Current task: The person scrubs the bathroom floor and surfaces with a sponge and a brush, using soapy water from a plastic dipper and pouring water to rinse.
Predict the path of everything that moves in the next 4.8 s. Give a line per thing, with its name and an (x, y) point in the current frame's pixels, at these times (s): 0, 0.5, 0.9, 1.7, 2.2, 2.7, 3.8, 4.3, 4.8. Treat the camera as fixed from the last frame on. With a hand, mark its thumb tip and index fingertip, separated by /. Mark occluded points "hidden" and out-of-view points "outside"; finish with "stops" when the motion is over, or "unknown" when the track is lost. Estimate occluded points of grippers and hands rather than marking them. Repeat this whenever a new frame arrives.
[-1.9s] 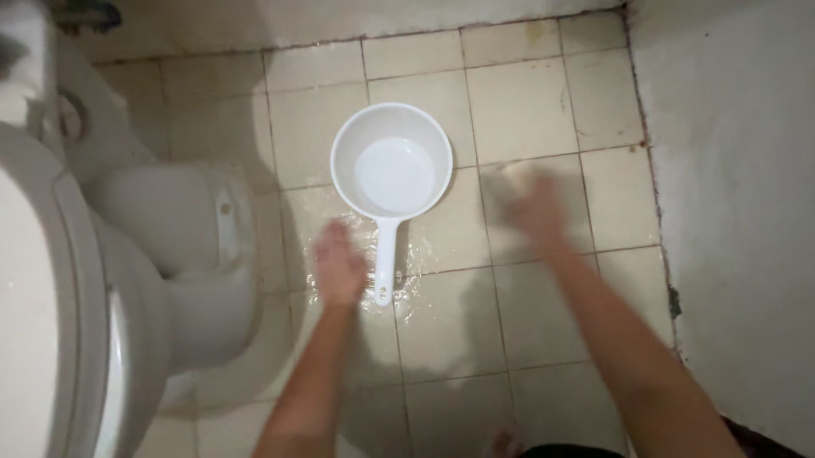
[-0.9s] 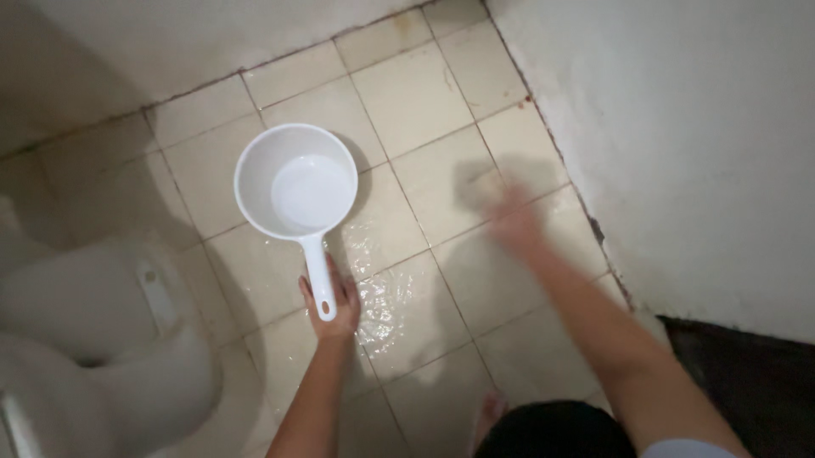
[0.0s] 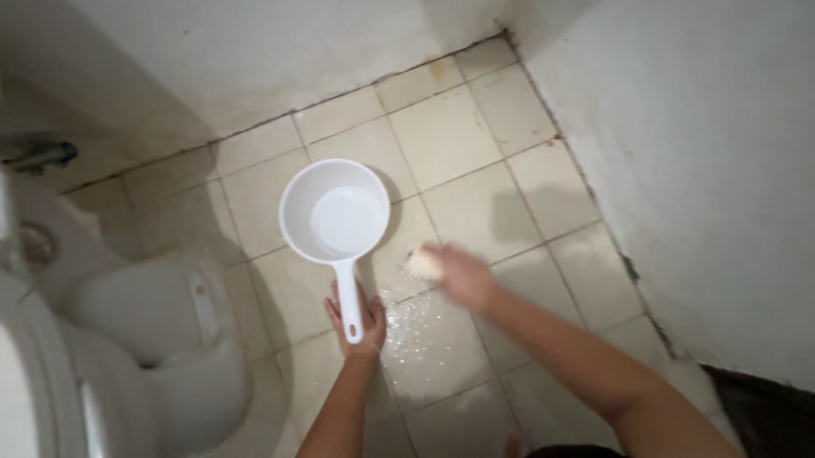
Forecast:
cream scrub brush: (425, 265) (427, 205) (439, 141) (363, 111) (414, 91) (439, 80) (472, 240) (285, 348) (308, 368)
left hand: (377, 298)/(349, 274) (373, 273)/(335, 255) (344, 273)/(325, 248) (345, 266)/(324, 245) (340, 262)/(319, 248) (335, 266)/(317, 249) (334, 392)/(294, 364) outside/(291, 399) outside/(270, 438)
right hand: (449, 266)/(449, 235) (443, 211)/(455, 178) (428, 159)/(445, 126) (364, 126)/(368, 94) (407, 110)/(423, 97) (428, 103)/(441, 86) (447, 259)/(482, 238) (294, 367)/(289, 331) (310, 387)/(315, 349)

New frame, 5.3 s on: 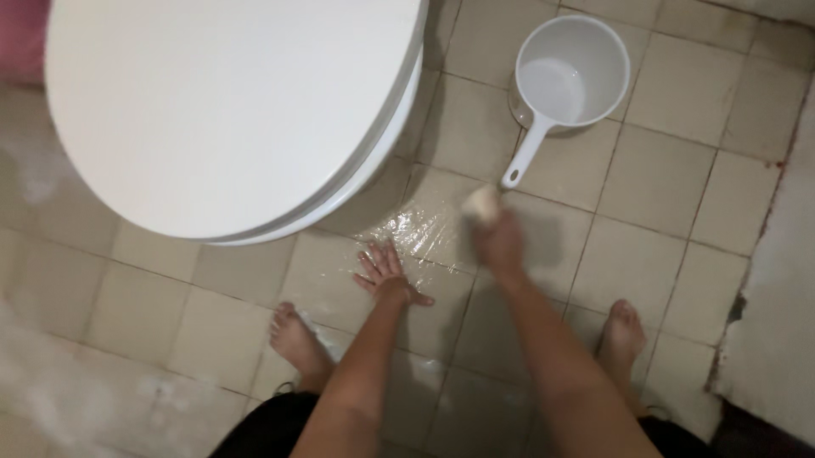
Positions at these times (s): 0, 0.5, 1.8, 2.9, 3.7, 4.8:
cream scrub brush: (483, 205) (468, 166) (459, 152) (411, 219) (490, 162) (442, 232)
left hand: (432, 306)/(385, 243) (417, 319)/(392, 243) (415, 319)/(383, 245) (416, 310)/(379, 239) (418, 307)/(380, 237) (438, 276)/(377, 222)
right hand: (469, 232)/(487, 208) (452, 194)/(470, 166) (442, 181)/(458, 153) (412, 225)/(422, 200) (467, 191)/(494, 164) (453, 238)/(467, 203)

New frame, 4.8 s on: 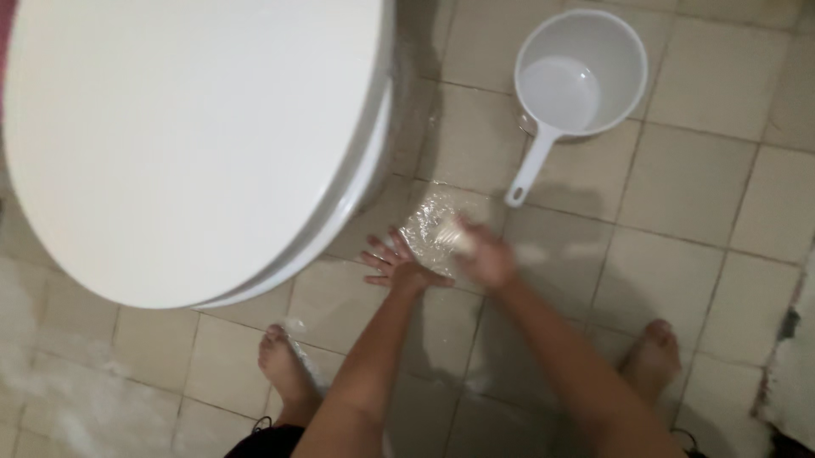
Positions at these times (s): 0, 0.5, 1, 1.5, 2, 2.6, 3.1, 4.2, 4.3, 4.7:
cream scrub brush: (455, 237) (492, 230) (499, 259) (502, 250) (487, 232) (516, 206) (756, 211) (550, 231) (698, 237) (514, 218)
left hand: (453, 282)/(386, 227) (466, 284)/(409, 218) (471, 278)/(411, 217) (468, 277)/(410, 217) (473, 274)/(413, 213) (476, 269)/(412, 212) (477, 267)/(412, 211) (478, 253)/(407, 206) stops
right hand: (467, 242)/(480, 205) (491, 247)/(510, 212) (511, 272)/(526, 239) (512, 268)/(527, 236) (506, 249)/(510, 223) (513, 215)/(530, 202) (704, 201)/(720, 199) (549, 245)/(570, 214) (655, 242)/(696, 222) (542, 231)/(575, 204)

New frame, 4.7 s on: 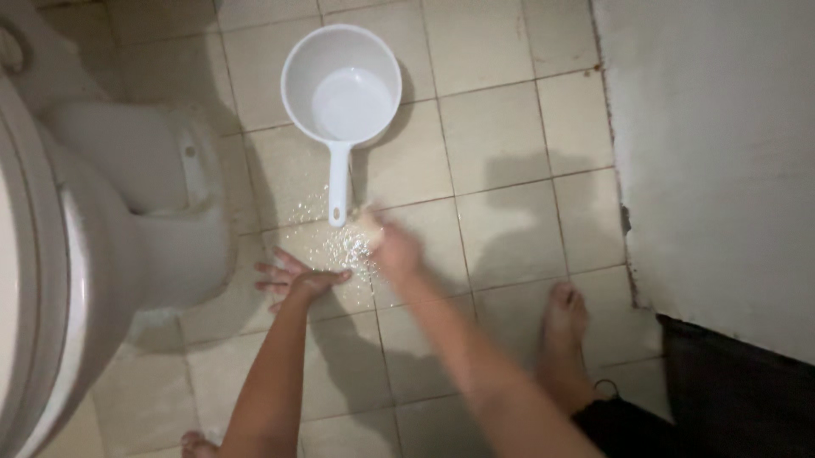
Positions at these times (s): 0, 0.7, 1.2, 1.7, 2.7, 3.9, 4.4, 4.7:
cream scrub brush: (368, 228) (315, 222) (265, 209) (274, 163) (429, 171) (471, 189) (377, 224) (534, 160)
left hand: (350, 273)/(270, 252) (352, 270)/(271, 255) (353, 277)/(275, 252) (351, 294)/(281, 251) (350, 291)/(276, 251) (354, 273)/(277, 236) stops
right hand: (396, 231)/(415, 198) (336, 238)/(341, 197) (280, 221)/(287, 184) (284, 194)/(297, 158) (418, 193)/(441, 170) (464, 210)/(480, 189) (391, 236)/(396, 198) (500, 175)/(532, 152)

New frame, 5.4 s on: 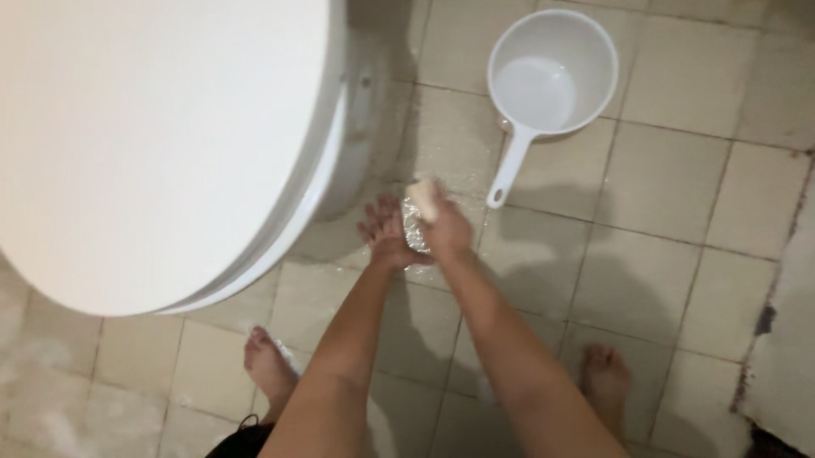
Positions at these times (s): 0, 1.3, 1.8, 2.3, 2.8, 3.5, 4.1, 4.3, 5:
white plastic dipper: (551, 76) outside outside outside outside outside (560, 52) (637, 138) (604, 151)
cream scrub brush: (424, 200) (399, 180) stops
left hand: (431, 266)/(391, 199) (263, 201)/(152, 116) (100, 191)/outside (79, 160)/outside (38, 161)/outside (43, 162)/outside (442, 89)/(446, 42) (515, 103)/(515, 97) (489, 150)/(470, 123)
right hand: (428, 219)/(440, 184) (507, 106)/(515, 109) outside outside outside outside (813, 372)/(725, 321) (719, 309)/(690, 264) (645, 256)/(643, 229)

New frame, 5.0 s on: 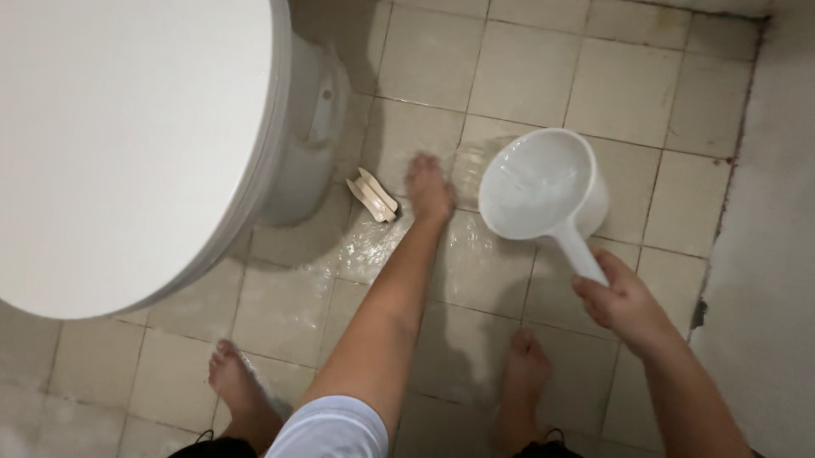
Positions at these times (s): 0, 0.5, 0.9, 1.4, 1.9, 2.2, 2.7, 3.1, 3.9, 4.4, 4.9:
white plastic dipper: (544, 190) (544, 198) (517, 192) (608, 179) (566, 189) (500, 176) (599, 152) (623, 199) (629, 163) (596, 135) (664, 113)
left hand: (450, 181)/(434, 156) (473, 220)/(460, 192) (470, 210)/(461, 173) (509, 238)/(518, 202) (444, 198)/(431, 166) (424, 200)/(405, 172) (499, 263)/(507, 226) (406, 224)/(382, 199) (399, 184)/(383, 156) (422, 198)/(414, 169) (468, 258)/(477, 227)
right hand: (574, 281)/(574, 258) (572, 293)/(575, 267) (551, 295)/(554, 265) (596, 297)/(615, 265) (559, 303)/(567, 269) (519, 298)/(528, 265) (578, 302)/(593, 275) (609, 285)/(619, 270) (614, 252)/(617, 247) (594, 235)/(598, 226) (615, 219)/(629, 212)

